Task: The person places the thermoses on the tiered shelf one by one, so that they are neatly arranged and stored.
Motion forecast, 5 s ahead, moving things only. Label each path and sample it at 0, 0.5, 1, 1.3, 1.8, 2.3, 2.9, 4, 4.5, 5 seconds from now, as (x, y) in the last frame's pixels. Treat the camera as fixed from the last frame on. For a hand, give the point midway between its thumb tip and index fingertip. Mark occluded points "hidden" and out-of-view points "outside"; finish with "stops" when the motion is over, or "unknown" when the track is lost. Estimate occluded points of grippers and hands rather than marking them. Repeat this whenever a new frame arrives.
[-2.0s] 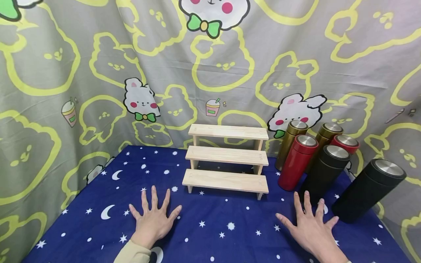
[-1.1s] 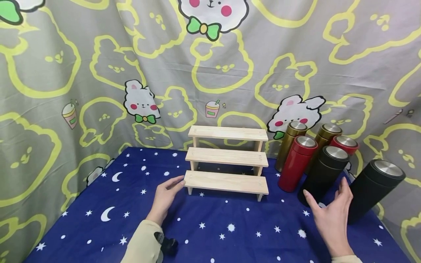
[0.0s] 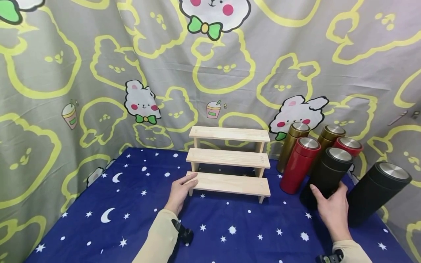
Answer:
black thermos with steel lid: (326, 178) (327, 179) (320, 179) (309, 175) (293, 164) (272, 152) (253, 136) (229, 113) (225, 104) (220, 102)
right hand: (330, 184) (330, 186) (320, 185) (309, 180) (294, 169) (273, 156) (254, 138) (229, 117) (224, 109) (220, 105)

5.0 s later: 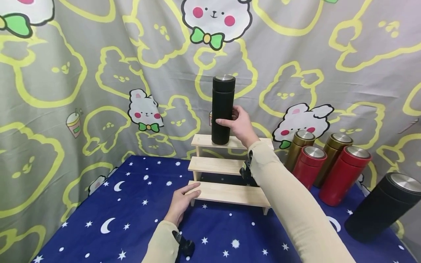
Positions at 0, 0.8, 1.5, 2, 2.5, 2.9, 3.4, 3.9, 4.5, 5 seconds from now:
right hand: (222, 112) (221, 114) (223, 117) (233, 119) (248, 127) (254, 135) (271, 151) (294, 169) (335, 195) (358, 213)

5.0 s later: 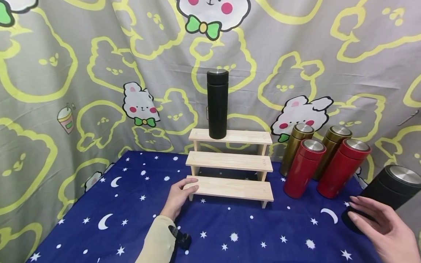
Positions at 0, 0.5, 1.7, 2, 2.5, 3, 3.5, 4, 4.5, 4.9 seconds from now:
black thermos with steel lid: (383, 197) (383, 197) (381, 200) (380, 200) (370, 198) (354, 194) (339, 190) (317, 183) (295, 171) (285, 163)

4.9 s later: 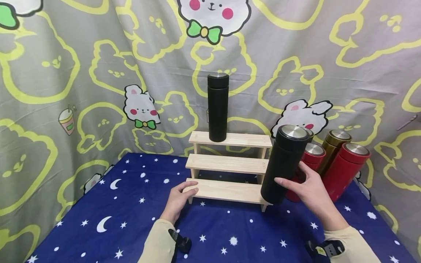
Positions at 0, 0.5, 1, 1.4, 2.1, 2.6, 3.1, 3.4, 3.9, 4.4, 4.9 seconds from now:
black thermos with steel lid: (285, 165) (277, 155) (276, 147) (275, 142) (273, 134) (272, 124) (270, 115) (270, 111) (265, 106) stops
right hand: (283, 168) (277, 159) (274, 153) (273, 146) (271, 137) (272, 128) (268, 118) (267, 115) (263, 110) stops

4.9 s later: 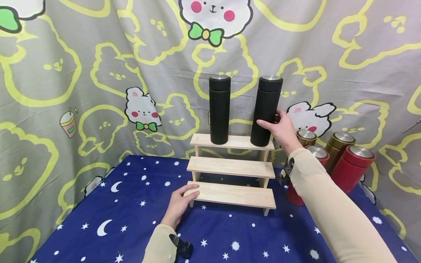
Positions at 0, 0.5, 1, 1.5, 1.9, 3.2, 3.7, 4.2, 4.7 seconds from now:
right hand: (266, 114) (276, 118) (279, 128) (284, 142) (288, 148) (327, 167) (331, 170) (320, 177) (316, 177)

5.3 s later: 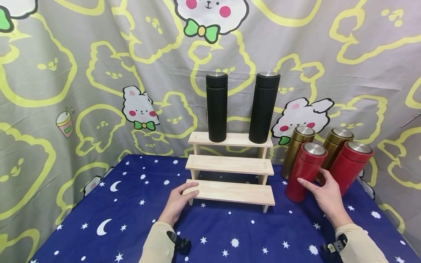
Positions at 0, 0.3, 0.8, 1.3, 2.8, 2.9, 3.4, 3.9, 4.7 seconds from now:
red thermos with steel lid: (306, 172) (306, 172) (309, 168) (304, 166) (262, 157) (258, 155) (246, 150) (234, 144) (222, 138)
right hand: (310, 173) (311, 172) (313, 169) (309, 166) (267, 155) (263, 154) (249, 149) (237, 143) (224, 136)

